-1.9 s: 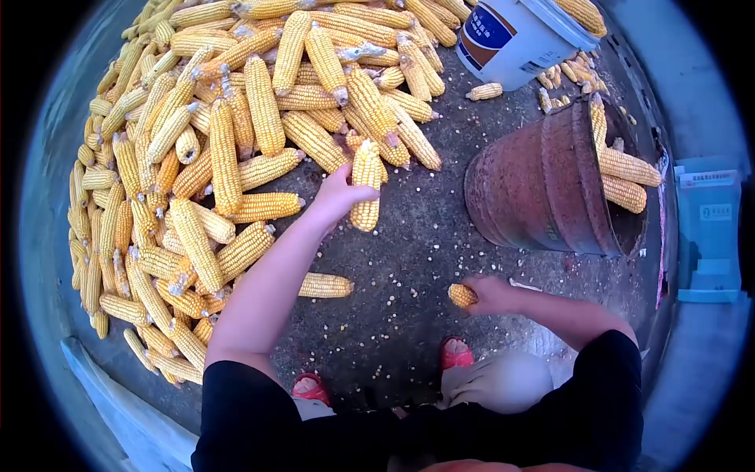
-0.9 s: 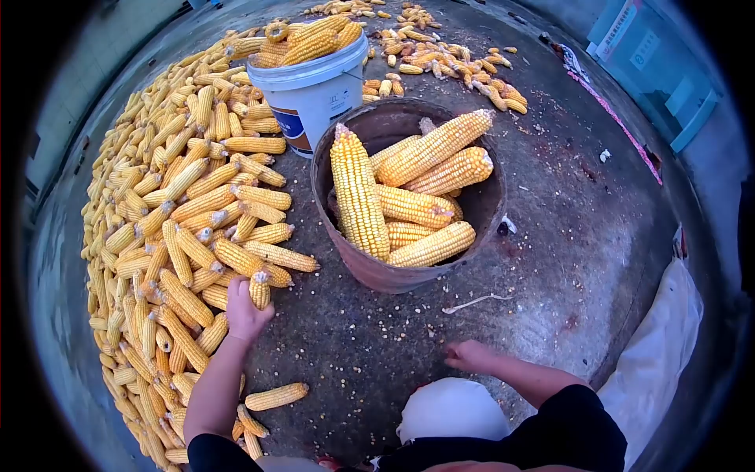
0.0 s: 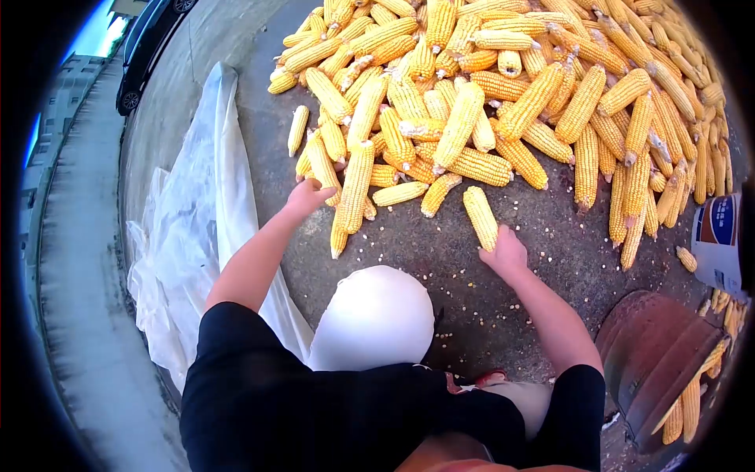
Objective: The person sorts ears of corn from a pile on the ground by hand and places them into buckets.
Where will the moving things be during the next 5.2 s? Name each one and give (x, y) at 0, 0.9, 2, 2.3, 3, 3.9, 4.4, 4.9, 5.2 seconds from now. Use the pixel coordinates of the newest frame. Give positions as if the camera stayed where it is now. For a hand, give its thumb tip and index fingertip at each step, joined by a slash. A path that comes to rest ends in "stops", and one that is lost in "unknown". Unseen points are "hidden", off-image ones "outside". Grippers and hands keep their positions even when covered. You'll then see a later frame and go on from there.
pale yellow ear of corn: (480, 218) (339, 177) hidden hidden hidden hidden hidden hidden hidden
large ear of corn: (355, 186) (317, 172) hidden hidden hidden hidden hidden hidden hidden
left hand: (339, 193)/(322, 185) (322, 194)/(334, 183) unknown
right hand: (483, 255)/(500, 234) (335, 199)/(346, 189) unknown

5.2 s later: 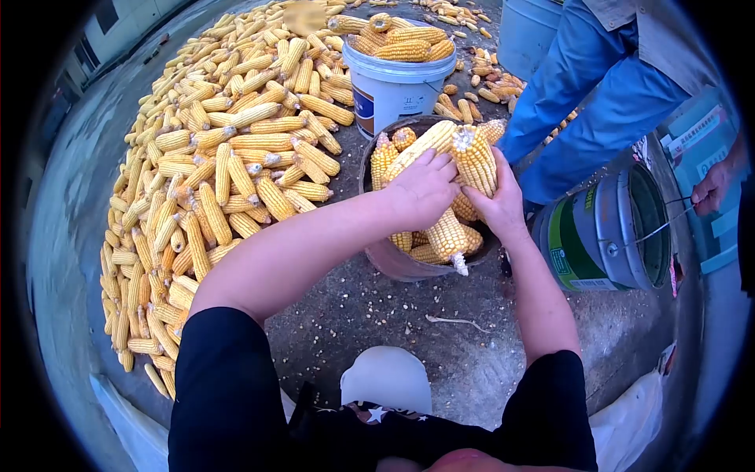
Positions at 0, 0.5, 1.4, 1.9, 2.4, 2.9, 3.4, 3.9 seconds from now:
large ear of corn: (474, 165) (393, 200) hidden hidden hidden (383, 193) (383, 193) hidden
bunch of corn ears: hidden hidden (199, 371) (162, 396) (197, 395) (184, 404) (223, 257) (378, 182)
pair of yellow corn ears: hidden (236, 423) (236, 423) (240, 429) (191, 381) (193, 392) (273, 267) (476, 160)
left hand: (442, 202)/(449, 189) (187, 379)/(181, 370) (206, 389)/(200, 377) (177, 403)/(165, 397) (203, 396)/(196, 392) (181, 402)/(182, 391) (216, 319)/(227, 245) (381, 238)/(388, 181)
right hand: (467, 188)/(490, 147) (471, 175)/(477, 147) (280, 304)/(281, 298) (246, 425)/(242, 417) (191, 389)/(195, 379) (185, 396)/(196, 398) (238, 295)/(255, 255) (478, 180)/(492, 156)

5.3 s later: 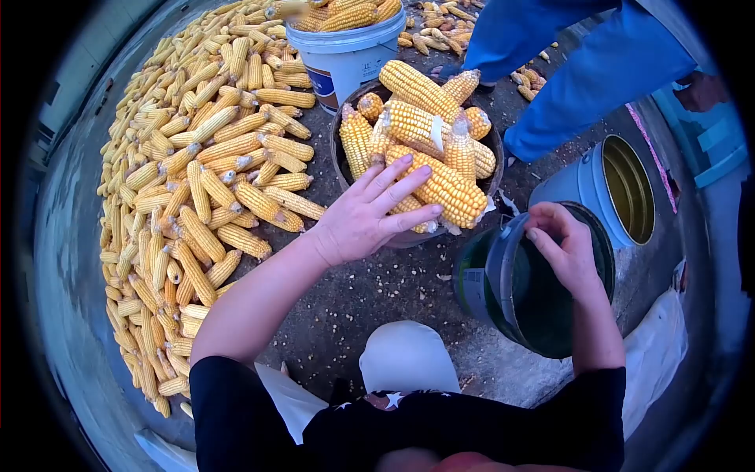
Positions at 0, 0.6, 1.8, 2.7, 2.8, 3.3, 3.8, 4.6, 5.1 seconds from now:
small corn ear with pointed tip: (283, 382) (283, 382) (283, 382) (283, 382) (283, 382) (283, 382) (283, 382) (354, 234) (314, 380)
small orange ear of corn: (342, 234) (342, 234) (342, 234) (342, 234) (342, 234) (342, 234) (342, 234) (338, 228) (298, 370)
green metal bucket: (533, 281) (310, 400) (310, 400) (491, 283) (498, 281) (501, 273) (504, 272) (492, 267) (524, 257)
slender ear of corn: hidden (191, 430) (174, 423) hidden hidden hidden hidden hidden hidden
left hand: (399, 226)/(436, 209) (208, 363)/(203, 358) (192, 416)/(190, 420) (272, 384)/(281, 372) (292, 375)/(300, 368) (368, 398)/(377, 397) (306, 410)/(304, 406) (360, 246)/(345, 237) (324, 386)/(307, 381)
right hand: (530, 234)/(531, 212) (430, 225)/(441, 210) (262, 359)/(261, 350) (501, 316)/(508, 309) (503, 314)/(512, 309) (518, 294)/(533, 291) (524, 291)/(543, 293) (515, 297)/(526, 300) (516, 299)/(525, 299)

